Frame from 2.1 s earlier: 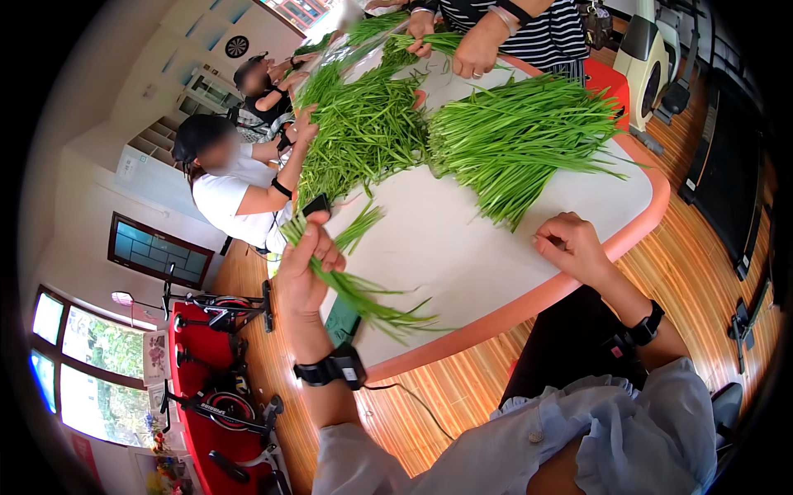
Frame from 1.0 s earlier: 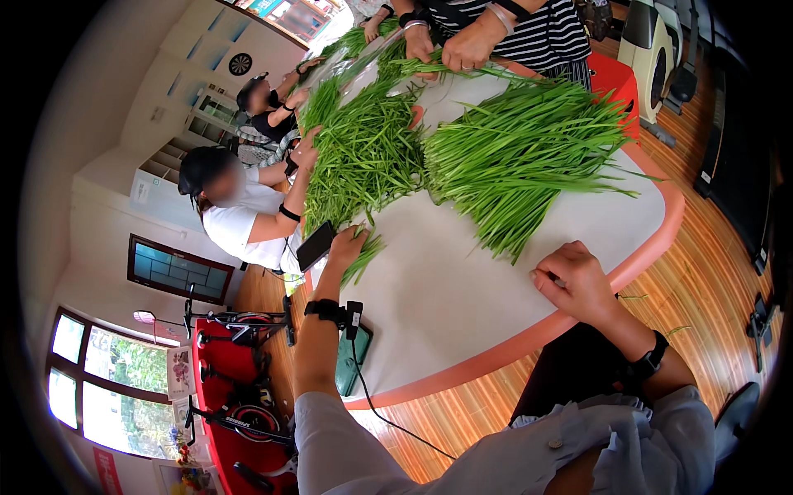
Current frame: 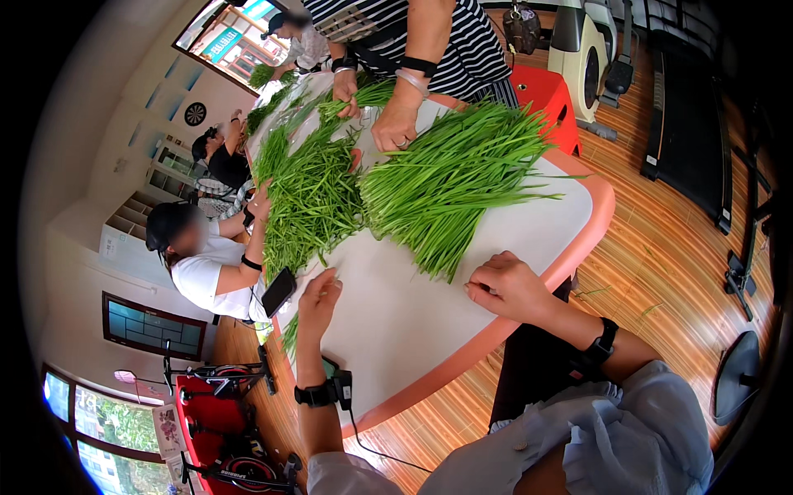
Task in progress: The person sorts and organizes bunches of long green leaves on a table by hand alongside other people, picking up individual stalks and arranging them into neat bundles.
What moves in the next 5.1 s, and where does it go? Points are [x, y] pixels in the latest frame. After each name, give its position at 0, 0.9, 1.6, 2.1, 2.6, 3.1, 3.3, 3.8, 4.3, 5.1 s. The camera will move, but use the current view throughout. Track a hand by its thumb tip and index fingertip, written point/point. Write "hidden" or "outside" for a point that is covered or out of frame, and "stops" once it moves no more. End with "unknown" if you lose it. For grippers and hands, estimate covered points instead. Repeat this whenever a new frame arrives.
bunch of long green leaves: hidden hidden [406, 259] [426, 305] [411, 298] [410, 296] [408, 293] [416, 291] [418, 283] [410, 317]
left hand: [339, 288]/[333, 272] [402, 263]/[411, 252] [382, 255]/[392, 248] [389, 255]/[399, 245] [384, 252]/[394, 242] [371, 252]/[383, 241] [373, 253]/[386, 241] [370, 256]/[382, 249] [368, 255]/[378, 246] [377, 258]/[387, 251]
right hand: [474, 289]/[484, 289] [416, 211]/[416, 205] [437, 253]/[442, 246] [412, 212]/[414, 205] [399, 252]/[403, 244] [402, 244]/[406, 237] [396, 257]/[399, 249] [392, 284]/[405, 285] [424, 292]/[438, 302] [421, 206]/[421, 201]

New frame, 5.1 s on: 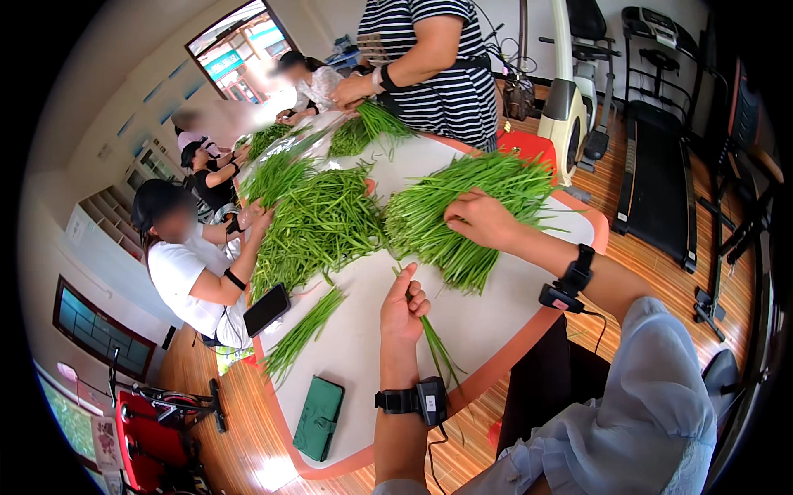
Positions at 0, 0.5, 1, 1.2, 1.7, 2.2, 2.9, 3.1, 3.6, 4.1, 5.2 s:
left hand: [405, 271]/[412, 268] [403, 269]/[410, 262] [394, 267]/[404, 262] [393, 266]/[403, 263] [395, 267]/[404, 262] [381, 272]/[391, 269] [387, 268]/[395, 264] [393, 270]/[398, 264] [398, 267]/[408, 264] [384, 269]/[395, 268] [406, 267]/[412, 259]
right hand: [454, 225]/[453, 222] [433, 227]/[432, 221] [433, 291]/[432, 287] [464, 298]/[466, 299] [445, 247]/[443, 241] [438, 292]/[442, 289] [457, 242]/[456, 239] [449, 243]/[449, 238] [436, 284]/[431, 279] [499, 283]/[499, 283] [446, 267]/[444, 262]

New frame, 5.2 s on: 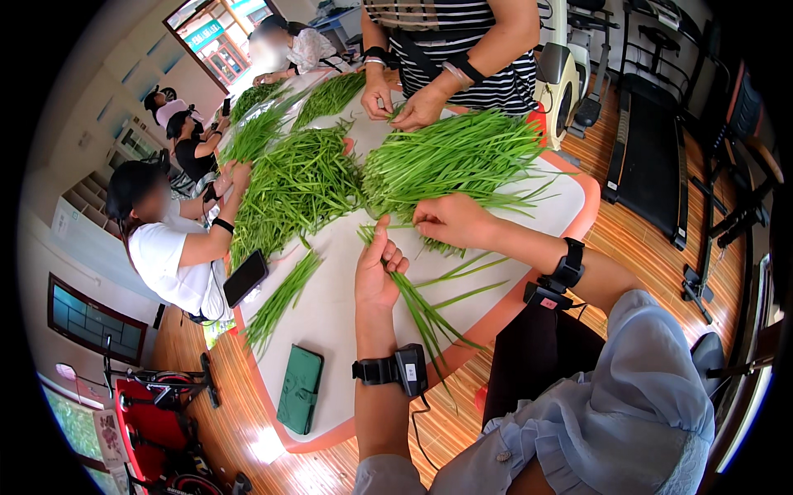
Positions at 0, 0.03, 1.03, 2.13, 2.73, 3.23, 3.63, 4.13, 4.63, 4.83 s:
bunch of long green leaves: [416, 302] [416, 301] [410, 299] [409, 293] [416, 298] [416, 296] [400, 282] [408, 291] stops
left hand: [381, 228]/[388, 220] [381, 228]/[389, 220] [373, 230]/[380, 223] [367, 230]/[373, 222] [379, 227]/[389, 221] [379, 228]/[392, 223] [349, 232]/[360, 228] [362, 230]/[373, 226] [372, 228]/[380, 218] [371, 227]/[382, 218]
right hand: [424, 228]/[422, 222] [423, 231]/[420, 225] [431, 201]/[432, 199] [417, 206]/[420, 199] [405, 238]/[407, 234] [409, 245]/[412, 247] [444, 223]/[454, 227] [420, 196]/[420, 191] [416, 203]/[416, 196] [408, 223]/[407, 212]

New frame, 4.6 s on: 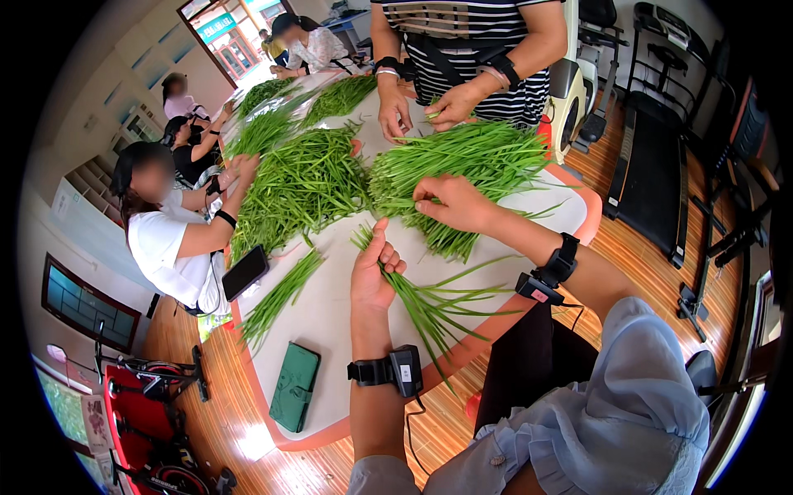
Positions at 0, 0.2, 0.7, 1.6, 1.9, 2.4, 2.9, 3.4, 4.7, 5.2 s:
bunch of long green leaves: [413, 296] [415, 294] [409, 288] [408, 288] [413, 292] [418, 291] [406, 285] [399, 286] [418, 298] [421, 302]
left hand: [378, 230]/[386, 221] [378, 229]/[388, 220] [371, 231]/[379, 220] [369, 233]/[376, 227] [384, 231]/[388, 226] [386, 232]/[393, 227] [358, 230]/[367, 228] [356, 231]/[364, 225] [396, 233]/[409, 230] [396, 234]/[409, 230]
right hand: [423, 207]/[424, 201] [414, 227]/[413, 217] [430, 200]/[430, 193] [442, 212]/[447, 208] [443, 210]/[448, 206] [424, 240]/[427, 234] [466, 235]/[468, 227] [475, 215]/[475, 208] [438, 251]/[438, 252] [463, 211]/[477, 212]

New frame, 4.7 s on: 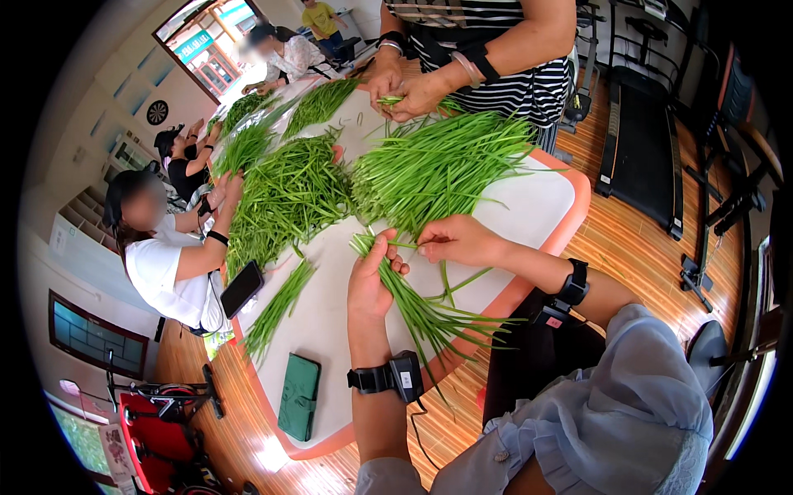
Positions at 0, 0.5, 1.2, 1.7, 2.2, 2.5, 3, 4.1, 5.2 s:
left hand: [379, 237]/[392, 233] [379, 238]/[392, 233] [365, 238]/[374, 231] [351, 239]/[361, 231] [367, 240]/[373, 229] [370, 239]/[376, 234] [353, 240]/[362, 236] stops
right hand: [423, 251]/[423, 252] [446, 208]/[461, 207] [410, 253]/[405, 247] [416, 199]/[420, 192] [414, 223]/[416, 219] [412, 258]/[414, 252] [426, 210]/[425, 205] [397, 240]/[393, 233] [415, 245]/[418, 243]

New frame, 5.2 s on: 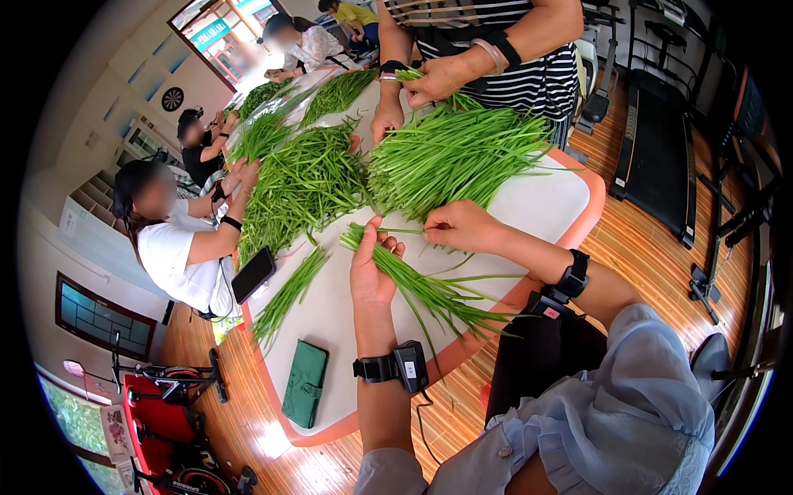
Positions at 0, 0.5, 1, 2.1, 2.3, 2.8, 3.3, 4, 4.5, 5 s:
bunch of long green leaves: [411, 281] [383, 273] [407, 273] [432, 295] [433, 307] [430, 338] [476, 346] [523, 338] [534, 313] [502, 314]
single green leaf: hidden hidden hidden [463, 279] [469, 270] [498, 243] [540, 261] [579, 205] hidden hidden
left hand: [367, 227]/[376, 220] [323, 236]/[329, 228] [421, 207]/[416, 206] [457, 248]/[455, 264] [462, 255]/[461, 271] [432, 282]/[441, 290] [465, 297]/[469, 288] [522, 289]/[531, 282] [492, 254]/[501, 244] [452, 267]/[463, 260]
right hand: [430, 237]/[433, 235] [493, 230]/[493, 228] [504, 244]/[507, 242] [488, 248]/[479, 230] [484, 256]/[470, 245] [494, 243]/[488, 247] [512, 271]/[515, 278] [573, 207]/[581, 208] [567, 272]/[571, 270] [538, 310]/[532, 301]

